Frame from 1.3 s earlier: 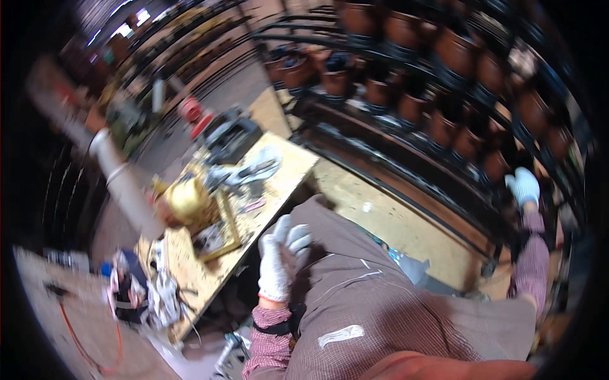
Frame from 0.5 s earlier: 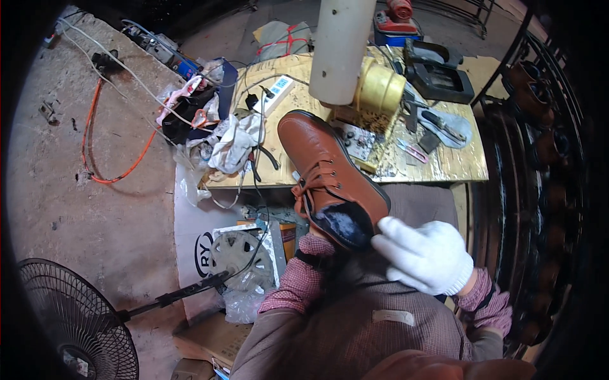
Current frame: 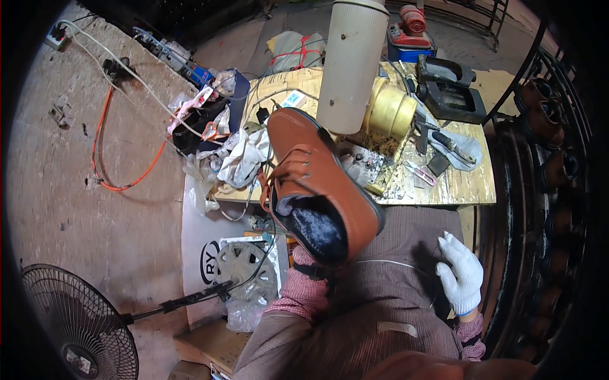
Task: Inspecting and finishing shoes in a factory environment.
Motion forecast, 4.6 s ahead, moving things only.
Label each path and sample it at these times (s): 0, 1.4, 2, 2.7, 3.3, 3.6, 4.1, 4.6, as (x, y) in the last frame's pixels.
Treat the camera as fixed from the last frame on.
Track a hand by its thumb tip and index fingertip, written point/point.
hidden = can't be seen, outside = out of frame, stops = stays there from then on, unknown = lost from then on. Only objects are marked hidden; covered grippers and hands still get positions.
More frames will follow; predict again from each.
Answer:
brown leather shoe: (322, 185) (299, 139) (298, 180) (309, 152) (335, 232) (332, 229) (321, 231) (353, 238)
left hand: (291, 199)/(316, 181) (276, 126)/(249, 139) (259, 184)/(277, 162) (289, 152)/(264, 159) (326, 217)/(358, 215) (338, 225)/(358, 225) (327, 231)/(346, 230) (353, 218)/(372, 218)
right hand: (438, 264)/(444, 242) (392, 216)/(381, 190) (413, 266)/(409, 259) (363, 211)/(346, 193) (430, 277)/(430, 258) (427, 282)/(428, 260) (438, 220)/(449, 187) (418, 145)/(419, 140)

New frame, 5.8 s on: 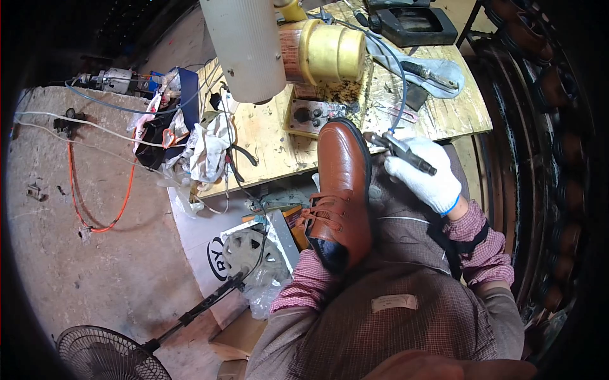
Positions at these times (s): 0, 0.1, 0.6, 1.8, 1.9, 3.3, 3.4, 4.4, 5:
brown leather shoe: (341, 195) (343, 196) (345, 198) (528, 292) (546, 310) hidden hidden hidden hidden
brown leather shoe: hidden hidden hidden hidden hidden (329, 218) (320, 213) (275, 159) (202, 120)
metal air spray gun with hose: (402, 152) (396, 142) (384, 140) hidden hidden (394, 104) stops
left hand: (339, 186)/(361, 183) (340, 188)/(363, 185) (344, 189)/(367, 187) (366, 169)/(403, 164) (381, 163)/(421, 161) (312, 185)/(335, 165) (306, 185)/(328, 164) (252, 150)/(280, 125) (208, 114)/(194, 133)
right hand: (390, 162)/(396, 166) (382, 155)/(388, 162) (371, 154)/(381, 154) (433, 285)/(440, 267) (437, 287)/(450, 273) (392, 283)/(388, 260) (388, 283)/(377, 258) (428, 225)/(424, 199) (436, 208)/(433, 183)

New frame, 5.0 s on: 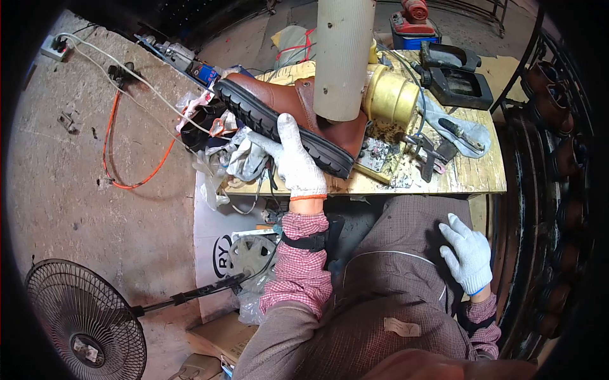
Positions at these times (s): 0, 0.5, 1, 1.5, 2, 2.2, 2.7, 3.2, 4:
brown leather shoe: (295, 119) (335, 183) (344, 155) (334, 211) (317, 170) (311, 170) (337, 204) (514, 368) hidden
brown leather shoe: (552, 312) (552, 312) (552, 312) (552, 312) (552, 312) (552, 312) (552, 312) (552, 312) (526, 319)
left hand: (280, 117)/(252, 130) (297, 175)/(308, 164) (283, 151)/(307, 141) (304, 194)/(338, 181) (298, 177)/(308, 154) (281, 178)/(304, 159) (316, 220)/(337, 204) (418, 202)/(438, 194) (396, 222)/(414, 205)
right hand: (444, 250)/(447, 227) (399, 197)/(396, 159) (402, 172)/(391, 162) (392, 261)/(386, 223) (436, 264)/(444, 237) (440, 261)/(448, 233) (418, 282)/(417, 248) (508, 368)/(515, 368) (526, 314)/(531, 320)

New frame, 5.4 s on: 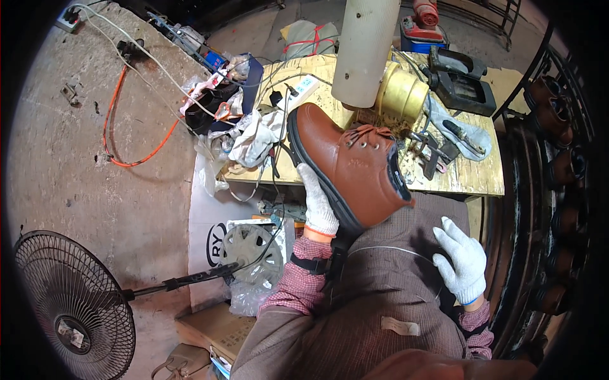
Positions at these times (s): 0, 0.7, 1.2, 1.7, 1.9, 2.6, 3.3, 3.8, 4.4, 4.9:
brown leather shoe: (347, 169) (316, 103) (318, 132) (312, 116) (316, 110) (305, 157) (324, 143) (336, 181) (518, 349) hidden
left hand: (298, 167)/(331, 152) (302, 96)/(267, 110) (298, 121)/(264, 128) (303, 104)/(265, 117) (305, 99)/(266, 113) (264, 158)/(283, 141) (300, 144)/(321, 123) (304, 179)/(316, 160) (428, 206)/(442, 197) (409, 208)/(427, 196)
right hand: (437, 258)/(442, 231) (443, 237)/(446, 213) (386, 188)/(368, 164) (429, 252)/(428, 248) (432, 234)/(427, 220) (424, 267)/(424, 262) (436, 262)/(435, 254) (424, 267)/(427, 229) (512, 350)/(515, 359) (545, 303)/(552, 303)

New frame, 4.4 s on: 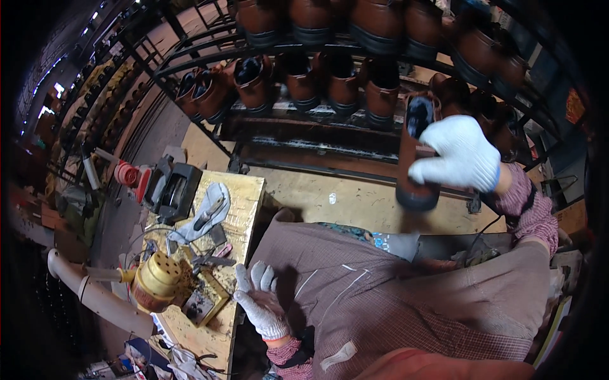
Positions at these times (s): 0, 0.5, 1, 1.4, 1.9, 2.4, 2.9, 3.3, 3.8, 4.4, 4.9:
brown leather shoe: (381, 93) (386, 93) (230, 320) (217, 327) (212, 340) (202, 331) (158, 342) (175, 349) (170, 346) (227, 348) (217, 346)
left hand: (232, 294)/(240, 265) (233, 309)/(238, 279) (236, 336)/(239, 307) (225, 340)/(220, 323) (210, 365)/(206, 338) (192, 354)/(193, 340) (144, 350)/(157, 364) (171, 362)/(180, 368) (166, 370)/(175, 364) (227, 351)/(219, 328) (216, 352)/(207, 331)
right hand: (414, 170)/(432, 152) (380, 107)/(384, 92) (303, 327)/(280, 321) (279, 306)/(252, 299) (282, 292)/(257, 286) (290, 277)/(267, 273) (263, 286)/(241, 285) (220, 332)/(206, 339) (298, 276)/(295, 274) (290, 281)/(282, 279) (298, 280)/(287, 279)

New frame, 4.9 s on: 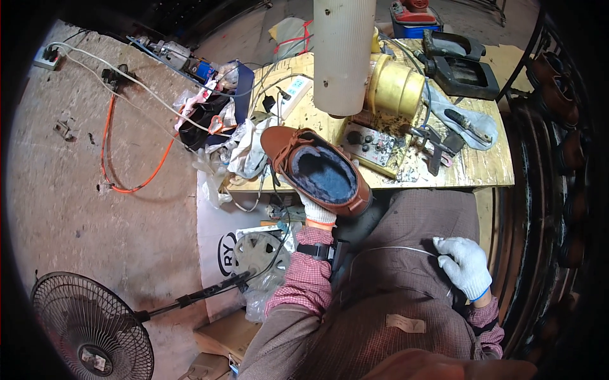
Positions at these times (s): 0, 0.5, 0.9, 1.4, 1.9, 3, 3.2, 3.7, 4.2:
brown leather shoe: (316, 171) (352, 219) (491, 246) (567, 288) hidden hidden hidden hidden hidden
brown leather shoe: hidden hidden hidden hidden (546, 274) (327, 178) (347, 164) (305, 118) (305, 136)
left hand: (304, 169)/(326, 151) (339, 206)/(360, 197) (467, 205)/(482, 210) (414, 193)/(424, 191) (415, 224)/(429, 207) (298, 192)/(327, 165) (296, 169)/(325, 149) (280, 122)/(266, 124) (283, 130)/(262, 138)
right hand: (442, 260)/(441, 247) (421, 287)/(410, 270) (471, 332)/(485, 313) unknown

